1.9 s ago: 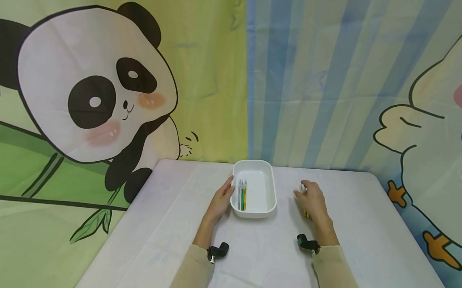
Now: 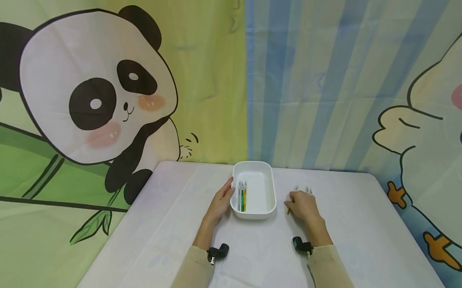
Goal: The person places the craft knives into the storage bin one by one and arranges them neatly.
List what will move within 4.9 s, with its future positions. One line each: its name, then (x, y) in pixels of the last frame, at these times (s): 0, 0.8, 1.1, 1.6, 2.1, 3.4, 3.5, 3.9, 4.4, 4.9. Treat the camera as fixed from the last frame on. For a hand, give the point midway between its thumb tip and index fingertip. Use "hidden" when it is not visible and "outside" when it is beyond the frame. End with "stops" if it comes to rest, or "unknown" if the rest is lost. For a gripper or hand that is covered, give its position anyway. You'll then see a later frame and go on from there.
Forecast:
gold craft knife: (292, 201) (289, 198) (286, 193) (285, 188) (284, 185) (270, 182) (269, 182) (265, 181) (257, 181) (252, 186)
right hand: (288, 205) (285, 191) (282, 185) (283, 182) (282, 181) (268, 180) (266, 179) (261, 178) (254, 177) (249, 182)

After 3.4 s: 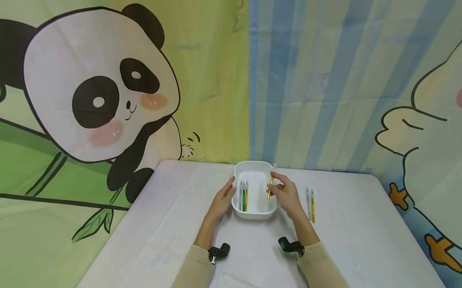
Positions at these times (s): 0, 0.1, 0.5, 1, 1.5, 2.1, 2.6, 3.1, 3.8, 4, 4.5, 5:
gold craft knife: (271, 182) (271, 182) (266, 181) (258, 181) (254, 186) (252, 191) (250, 195) stops
right hand: (269, 180) (267, 179) (263, 178) (255, 177) (250, 182) (247, 189) (246, 194) (245, 197) (246, 193) (246, 186) (255, 175) (274, 176)

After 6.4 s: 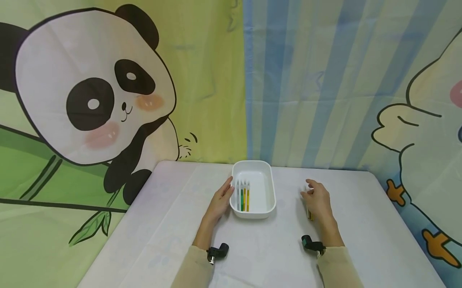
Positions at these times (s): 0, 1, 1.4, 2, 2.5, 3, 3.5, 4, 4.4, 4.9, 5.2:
silver craft knife: (307, 202) (299, 201) (296, 202) (294, 199) (291, 193) (287, 192) (281, 186) (275, 184) (266, 185) (258, 184) (254, 186)
right hand: (304, 187) (295, 198) (292, 201) (290, 195) (287, 191) (283, 187) (278, 184) (271, 184) (262, 183) (254, 182) (250, 182)

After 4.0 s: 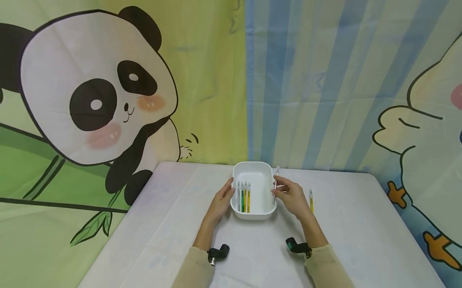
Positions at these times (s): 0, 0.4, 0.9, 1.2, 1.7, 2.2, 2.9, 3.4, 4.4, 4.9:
silver craft knife: (276, 186) (267, 186) (259, 185) (255, 187) (253, 192) (252, 196) stops
right hand: (272, 185) (263, 184) (255, 183) (251, 183) (248, 190) (248, 197) (249, 195) (250, 184) (277, 182) (288, 183)

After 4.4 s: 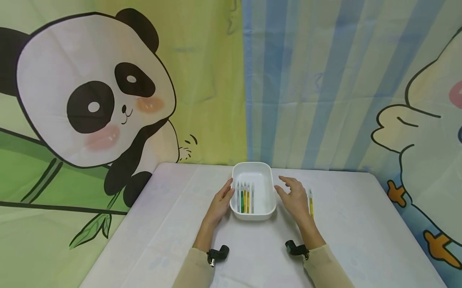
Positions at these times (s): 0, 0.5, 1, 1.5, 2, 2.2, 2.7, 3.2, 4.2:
gold craft knife: (311, 206) (311, 206) (311, 206) (311, 206) (311, 206) (311, 206) (309, 206) (309, 205) (296, 200)
right hand: (276, 182) (287, 183) (296, 184) (302, 187) (304, 193) (305, 196) (306, 198) (308, 195) (293, 188)

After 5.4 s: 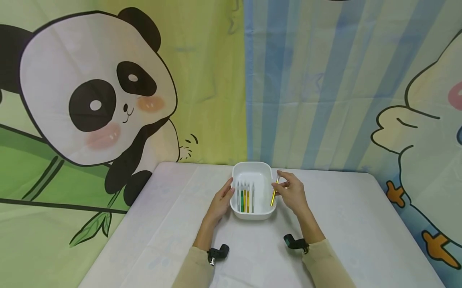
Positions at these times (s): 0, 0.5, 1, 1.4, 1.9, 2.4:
gold craft knife: (276, 190) (268, 188) (260, 188) (255, 193) (256, 195) (255, 197)
right hand: (273, 179) (265, 178) (256, 178) (251, 182) (251, 187) (250, 190)

